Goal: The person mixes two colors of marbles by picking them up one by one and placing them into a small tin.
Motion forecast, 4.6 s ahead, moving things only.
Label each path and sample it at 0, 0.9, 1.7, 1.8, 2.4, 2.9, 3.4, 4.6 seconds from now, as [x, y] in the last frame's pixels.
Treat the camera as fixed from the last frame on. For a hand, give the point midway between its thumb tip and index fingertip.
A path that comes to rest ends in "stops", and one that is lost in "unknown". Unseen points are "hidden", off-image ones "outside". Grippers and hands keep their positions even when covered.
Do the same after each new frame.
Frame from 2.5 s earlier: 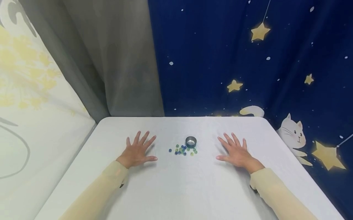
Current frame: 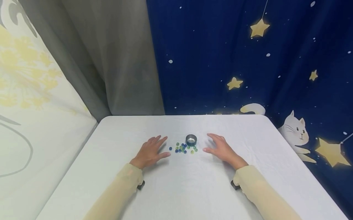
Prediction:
right hand: [203, 141] [196, 138] [195, 137] [194, 137] [191, 138] [190, 138] [189, 139] [189, 141]

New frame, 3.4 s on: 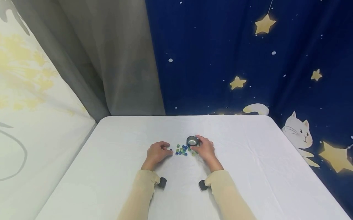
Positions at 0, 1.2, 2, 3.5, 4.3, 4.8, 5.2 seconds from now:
blue glass marble: [171, 150] [171, 150] [169, 149] [173, 146] [176, 145] [180, 143] [182, 143]
left hand: [167, 149] [166, 149] [167, 151] [170, 147] [173, 146] [177, 144] [179, 144]

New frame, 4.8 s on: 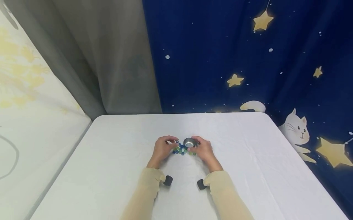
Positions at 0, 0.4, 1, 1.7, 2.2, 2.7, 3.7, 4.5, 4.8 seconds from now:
blue glass marble: [178, 142] [179, 141] [181, 142] [184, 143] [186, 144] hidden hidden hidden hidden
left hand: [174, 143] [177, 142] [178, 143] [181, 144] [183, 145] [183, 145] [172, 150] [171, 154] [170, 153]

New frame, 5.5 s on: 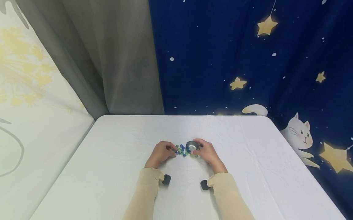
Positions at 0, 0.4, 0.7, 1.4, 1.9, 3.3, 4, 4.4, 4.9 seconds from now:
blue glass marble: [176, 152] [176, 150] [177, 148] [178, 144] [179, 141] [186, 139] hidden hidden hidden
left hand: [173, 153] [172, 152] [173, 150] [174, 144] [176, 141] [184, 140] [179, 139] [176, 143] [173, 146]

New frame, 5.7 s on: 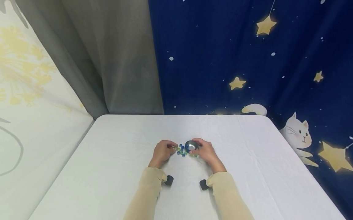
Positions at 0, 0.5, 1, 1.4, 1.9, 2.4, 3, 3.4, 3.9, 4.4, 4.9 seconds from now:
green glass marble: [177, 145] [177, 145] [177, 145] [177, 144] [178, 143] [181, 140] [185, 140] [188, 140] hidden hidden hidden
left hand: [173, 149] [173, 149] [172, 148] [172, 145] [174, 143] [178, 140] [182, 140] [185, 140] [184, 140] [180, 140] [175, 144]

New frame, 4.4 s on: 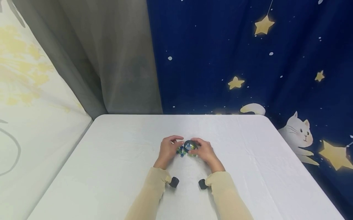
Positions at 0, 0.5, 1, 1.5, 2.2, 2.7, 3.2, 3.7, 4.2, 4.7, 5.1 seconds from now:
light green glass marble: [178, 149] [178, 149] [178, 149] [178, 149] [178, 149] [177, 148] [177, 147] [177, 144] [179, 140] [183, 138] [185, 138]
left hand: [180, 141] [176, 145] [174, 147] [173, 148] [173, 148] [174, 149] [174, 148] [173, 145] [175, 140] [179, 139] [182, 138]

